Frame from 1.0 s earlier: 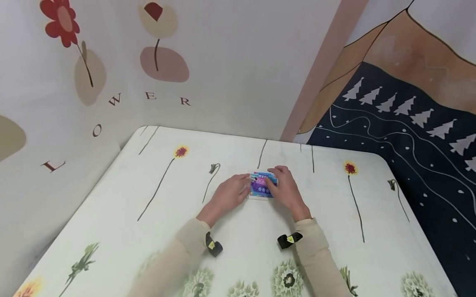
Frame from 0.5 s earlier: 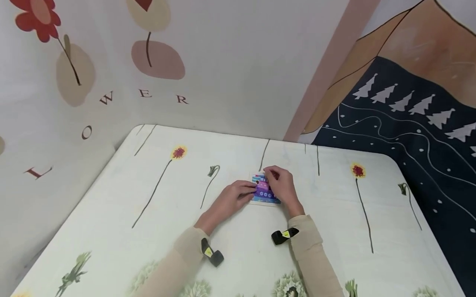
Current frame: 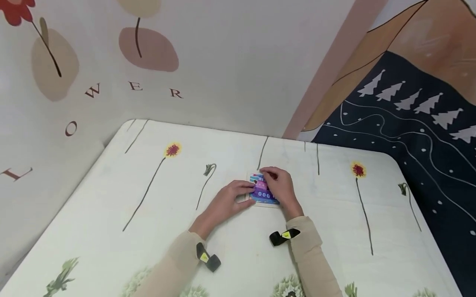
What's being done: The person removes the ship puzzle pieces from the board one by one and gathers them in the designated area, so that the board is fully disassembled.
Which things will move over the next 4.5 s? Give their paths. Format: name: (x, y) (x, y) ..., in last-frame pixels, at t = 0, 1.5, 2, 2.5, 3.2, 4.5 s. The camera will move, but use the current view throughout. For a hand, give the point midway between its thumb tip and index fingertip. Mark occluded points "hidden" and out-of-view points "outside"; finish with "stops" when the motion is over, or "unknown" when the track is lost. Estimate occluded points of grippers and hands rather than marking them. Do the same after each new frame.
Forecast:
light blue corner puzzle piece with dark red patch: (254, 178) (254, 179) (254, 179) (254, 179) (254, 178) (271, 175)
right hand: (255, 172) (251, 175) (251, 174) (250, 174) (250, 174) (268, 170)

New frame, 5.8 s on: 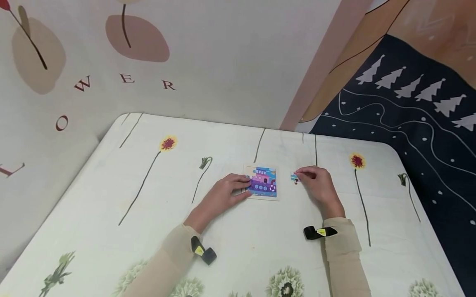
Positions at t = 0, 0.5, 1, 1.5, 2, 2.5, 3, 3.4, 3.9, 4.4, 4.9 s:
blue and pink puzzle piece with cabin windows: (261, 172) (261, 172) (261, 172) (261, 172) (261, 172) (259, 172) (259, 171) (259, 170) (261, 169) (260, 170) (277, 168)
left hand: (244, 190) (244, 190) (244, 191) (244, 190) (244, 189) (246, 189) (257, 197) stops
right hand: (291, 173) (292, 172) (275, 166) (250, 167) (249, 170) (251, 170) (252, 169) (253, 167) (254, 167) (256, 168) (275, 164)

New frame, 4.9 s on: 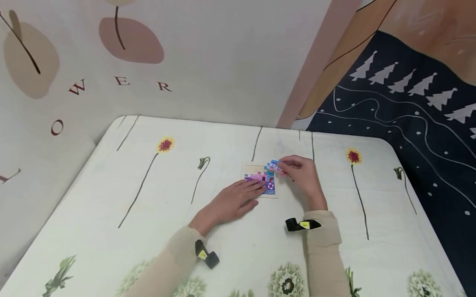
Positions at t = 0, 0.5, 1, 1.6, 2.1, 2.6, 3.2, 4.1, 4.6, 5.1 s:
blue and pink puzzle piece with cabin windows: (274, 166) (308, 172) stops
right hand: (272, 162) (307, 168) (308, 171) (307, 172) (307, 172) (307, 169) (287, 155) (260, 172) stops

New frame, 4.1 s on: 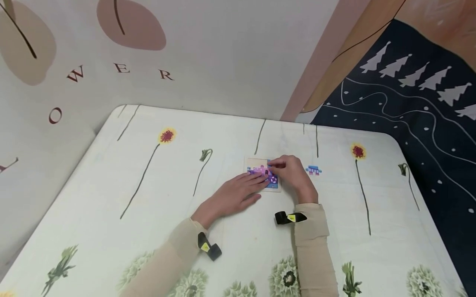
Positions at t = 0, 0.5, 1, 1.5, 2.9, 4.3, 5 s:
sky blue corner puzzle piece: (272, 166) (273, 164) (273, 164) (273, 163) (336, 172) stops
right hand: (263, 166) (263, 167) (263, 166) (267, 161) (335, 167) (331, 169) (310, 154)

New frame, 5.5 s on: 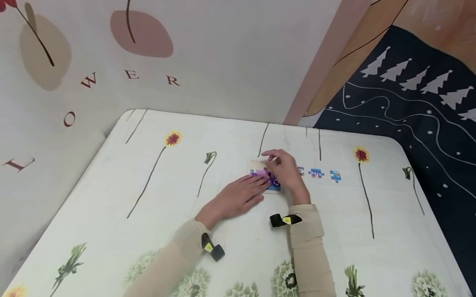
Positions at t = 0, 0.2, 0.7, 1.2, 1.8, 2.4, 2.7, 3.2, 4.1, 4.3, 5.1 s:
left hand: (261, 190) (259, 191) (247, 194) (243, 185) (244, 177) stops
right hand: (259, 158) (254, 161) (252, 167) stops

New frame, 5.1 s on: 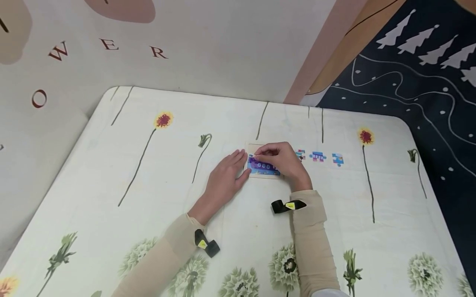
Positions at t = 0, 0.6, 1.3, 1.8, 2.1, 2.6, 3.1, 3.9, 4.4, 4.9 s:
purple puzzle piece with ship's bow: (254, 160) (254, 160) (253, 159) (254, 158) (257, 154) (291, 168) (300, 171) stops
left hand: (242, 163) (242, 166) (257, 180) stops
right hand: (249, 156) (248, 154) (248, 154) (249, 153) (254, 149) (288, 164) (296, 167) stops

